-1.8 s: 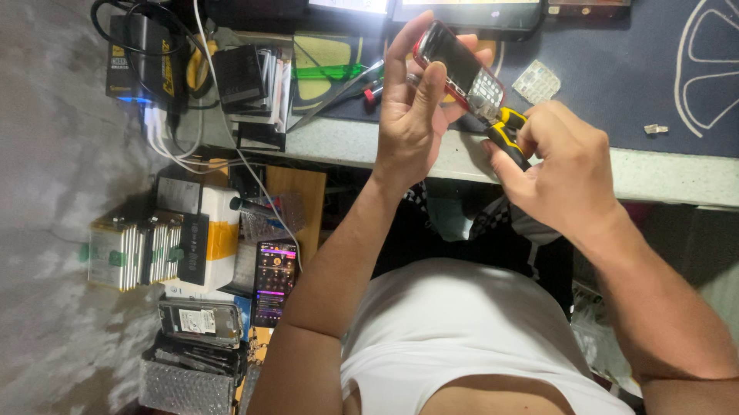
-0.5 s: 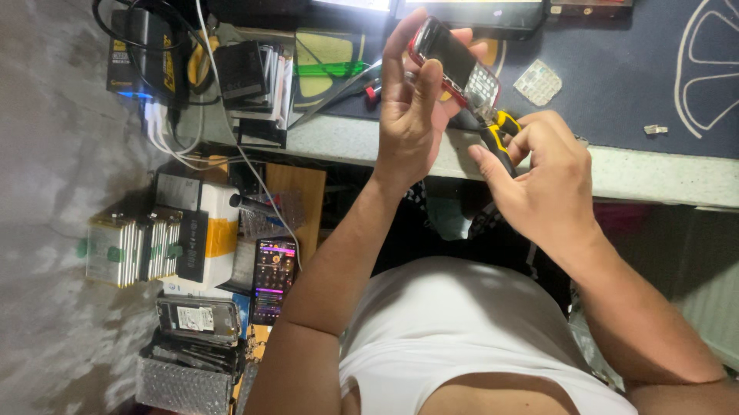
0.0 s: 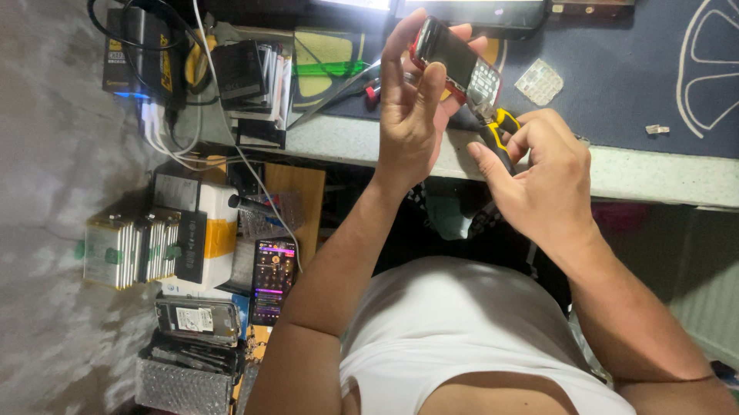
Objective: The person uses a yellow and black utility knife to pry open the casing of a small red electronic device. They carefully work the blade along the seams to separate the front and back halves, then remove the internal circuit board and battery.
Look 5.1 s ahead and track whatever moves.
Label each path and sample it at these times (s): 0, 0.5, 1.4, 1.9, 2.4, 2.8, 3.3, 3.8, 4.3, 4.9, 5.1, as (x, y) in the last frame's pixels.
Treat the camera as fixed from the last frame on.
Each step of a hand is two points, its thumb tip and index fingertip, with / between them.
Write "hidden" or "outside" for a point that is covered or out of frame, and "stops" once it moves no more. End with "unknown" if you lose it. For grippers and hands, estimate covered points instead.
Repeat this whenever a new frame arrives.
small red mobile phone: (456, 63) (457, 63) (456, 67) (475, 92) (480, 93) (487, 80) (473, 84) stops
yellow and black cutting pliers: (501, 135) (501, 135) (502, 137) (518, 134) (543, 124) (552, 124) (540, 131) stops
left hand: (434, 77)/(419, 30) (435, 77)/(420, 29) (435, 79)/(425, 30) (444, 72)/(468, 29) (487, 109)/(485, 26) (490, 113)/(487, 36) (489, 122)/(459, 67) stops
right hand: (475, 151)/(518, 156) (475, 150)/(517, 157) (480, 155)/(518, 155) (498, 159)/(541, 149) (541, 143)/(574, 122) (540, 148)/(580, 129) (521, 151)/(567, 154) (514, 150)/(558, 155) (508, 148)/(555, 159) (515, 150)/(560, 157) (513, 151)/(558, 158)

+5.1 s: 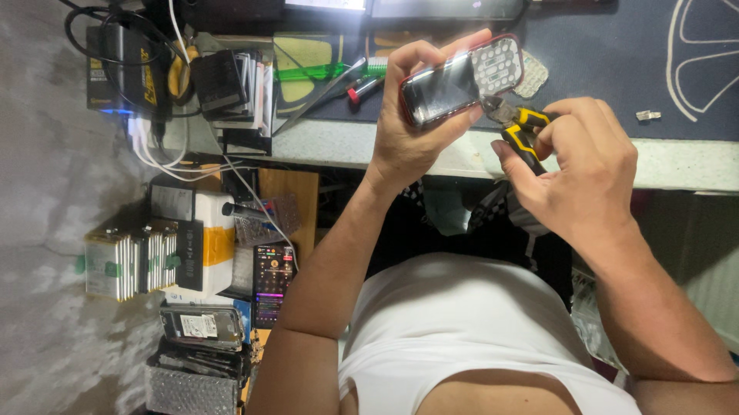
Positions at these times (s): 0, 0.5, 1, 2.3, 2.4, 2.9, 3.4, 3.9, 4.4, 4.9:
small red mobile phone: (462, 81) (464, 83) (463, 80) (477, 96) (479, 96) (468, 86) stops
yellow and black cutting pliers: (524, 129) (523, 133) (530, 128) (556, 119) (557, 105) (535, 130) (527, 132) stops
left hand: (480, 116)/(442, 68) (479, 116)/(443, 66) (479, 114)/(442, 65) (485, 127)/(465, 76) (489, 127)/(469, 79) (480, 119)/(450, 68) stops
right hand: (503, 147)/(547, 152) (499, 148)/(542, 149) (509, 144)/(553, 154) (557, 143)/(579, 115) (562, 129)/(581, 106) (513, 148)/(549, 144) (506, 152)/(547, 158) (505, 151)/(538, 149) (507, 138)/(535, 103) (526, 135)/(538, 102)

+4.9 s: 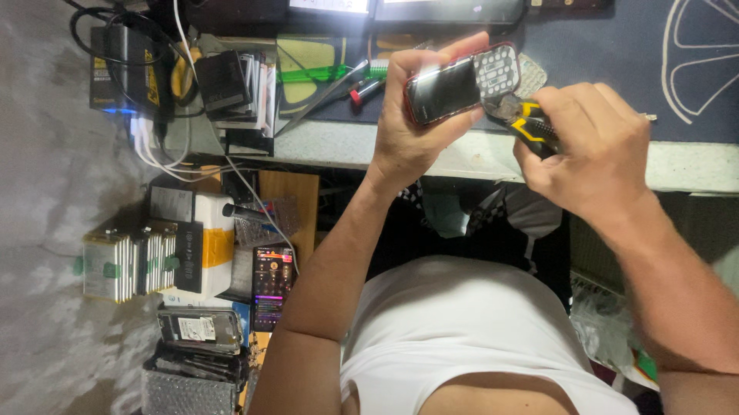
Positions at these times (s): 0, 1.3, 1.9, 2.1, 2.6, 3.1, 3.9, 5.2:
small red mobile phone: (463, 85) (464, 79) (463, 82) (464, 81) (472, 87) (467, 88) (478, 87) (466, 75)
yellow and black cutting pliers: (530, 122) (585, 82) (595, 71) (599, 80) (599, 80) (599, 80) (599, 80) (576, 84)
left hand: (478, 117)/(448, 63) (479, 107)/(454, 55) (476, 108)/(452, 59) (479, 109)/(453, 57) (481, 113)/(461, 63) (476, 108)/(482, 60) (491, 122)/(476, 42) (469, 102)/(454, 35)
right hand: (526, 133)/(537, 99) (586, 105)/(601, 83) (576, 98)/(602, 72) (543, 103)/(547, 95) (493, 107)/(510, 104) (498, 114)/(510, 107) (501, 126)/(511, 122) (572, 110)/(591, 109)

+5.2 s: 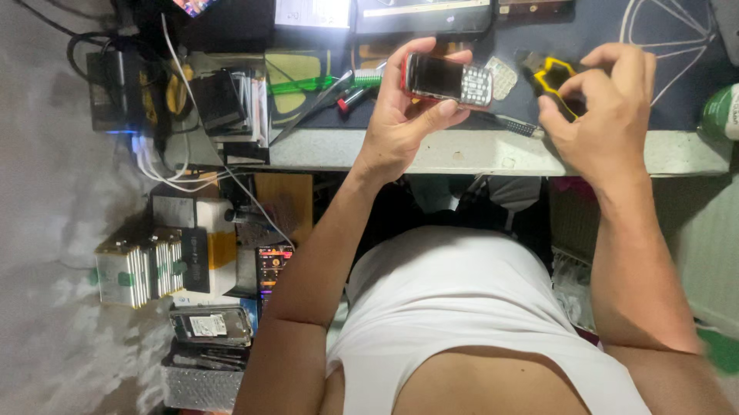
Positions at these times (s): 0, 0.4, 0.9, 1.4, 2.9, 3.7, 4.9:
small red mobile phone: (448, 81) (441, 79) (438, 75) (437, 75) (435, 74) (449, 93) (455, 58)
yellow and black cutting pliers: (554, 83) (549, 96) (496, 112) (490, 109) (492, 108) (485, 117) (503, 104)
left hand: (452, 107)/(434, 42) (449, 105)/(424, 58) (444, 104)/(417, 59) (445, 104)/(416, 61) (443, 101)/(411, 57) (422, 92)/(433, 32) (428, 86)/(436, 51)
right hand: (554, 106)/(572, 105) (534, 125)/(545, 140) (488, 135)/(514, 140) (482, 132)/(509, 137) (487, 125)/(510, 99) (487, 135)/(493, 93) (507, 122)/(519, 83)

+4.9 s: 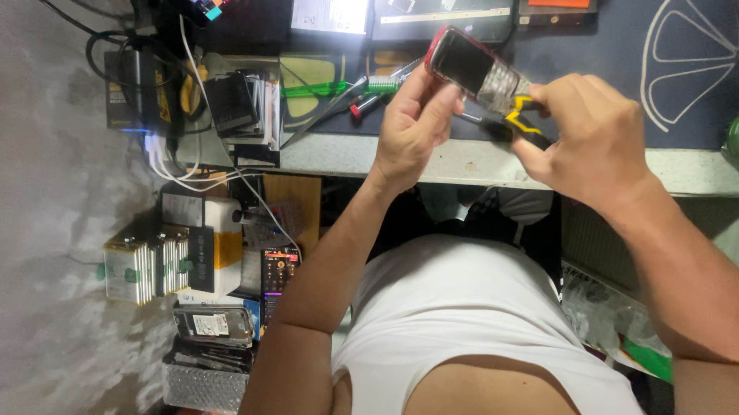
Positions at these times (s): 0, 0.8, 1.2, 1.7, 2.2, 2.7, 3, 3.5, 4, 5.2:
small red mobile phone: (476, 71) (464, 98) (460, 104) (456, 91) (448, 103) (468, 88) (472, 101) (451, 109) (444, 105) (444, 101)
yellow and black cutting pliers: (525, 119) (500, 103) (508, 107) (521, 112) (493, 147) (499, 109) (521, 103) (513, 121) (598, 55) (609, 30)
left hand: (448, 98)/(457, 63) (463, 113)/(471, 91) (471, 135)/(471, 85) (441, 100)/(456, 72) (454, 103)/(454, 90) (465, 119)/(471, 85) (453, 101)/(464, 88) (447, 92)/(457, 84) (456, 103)/(458, 74) (462, 107)/(456, 70)
right hand: (525, 135)/(539, 99) (496, 123)/(515, 91) (500, 128)/(524, 98) (519, 129)/(539, 101) (495, 163)/(501, 128) (494, 122)/(515, 93) (522, 122)/(545, 99) (512, 138)/(526, 105) (583, 93)/(612, 64) (609, 69)/(633, 76)

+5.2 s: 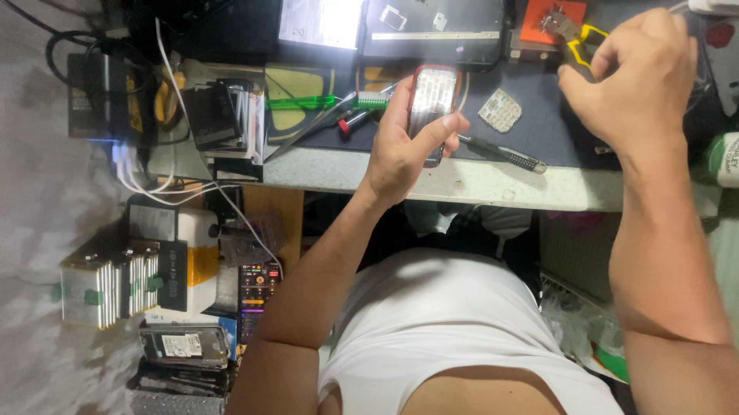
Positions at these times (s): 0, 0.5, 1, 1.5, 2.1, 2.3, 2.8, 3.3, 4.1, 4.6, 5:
small red mobile phone: (433, 113) (503, 97) (545, 91) (549, 92) (547, 90) (545, 83) (512, 21) (531, 9) (532, 7) (520, 46) (506, 49)
yellow and black cutting pliers: (587, 47) (581, 51) (584, 43) (588, 43) (600, 39) (602, 33) (589, 46) (586, 70) (684, 32) (656, 33) (671, 42)
left hand: (451, 120)/(444, 82) (511, 115)/(515, 84) (517, 99)/(527, 85) (517, 101)/(519, 95) (517, 100)/(517, 95) (521, 100)/(521, 89) (562, 24)/(548, 11) (582, 0)/(565, 28) (564, 13)/(548, 12) outside/(549, 11) outside/(555, 4)
right hand: (586, 85)/(609, 92) (574, 83)/(588, 75) (566, 84)/(588, 65) (585, 68)/(603, 64) (595, 56)/(602, 46) (602, 57)/(609, 44) (613, 51)/(608, 61) (619, 67)/(627, 95) (662, 50)/(691, 35) (631, 49)/(683, 12) (570, 81)/(578, 64)

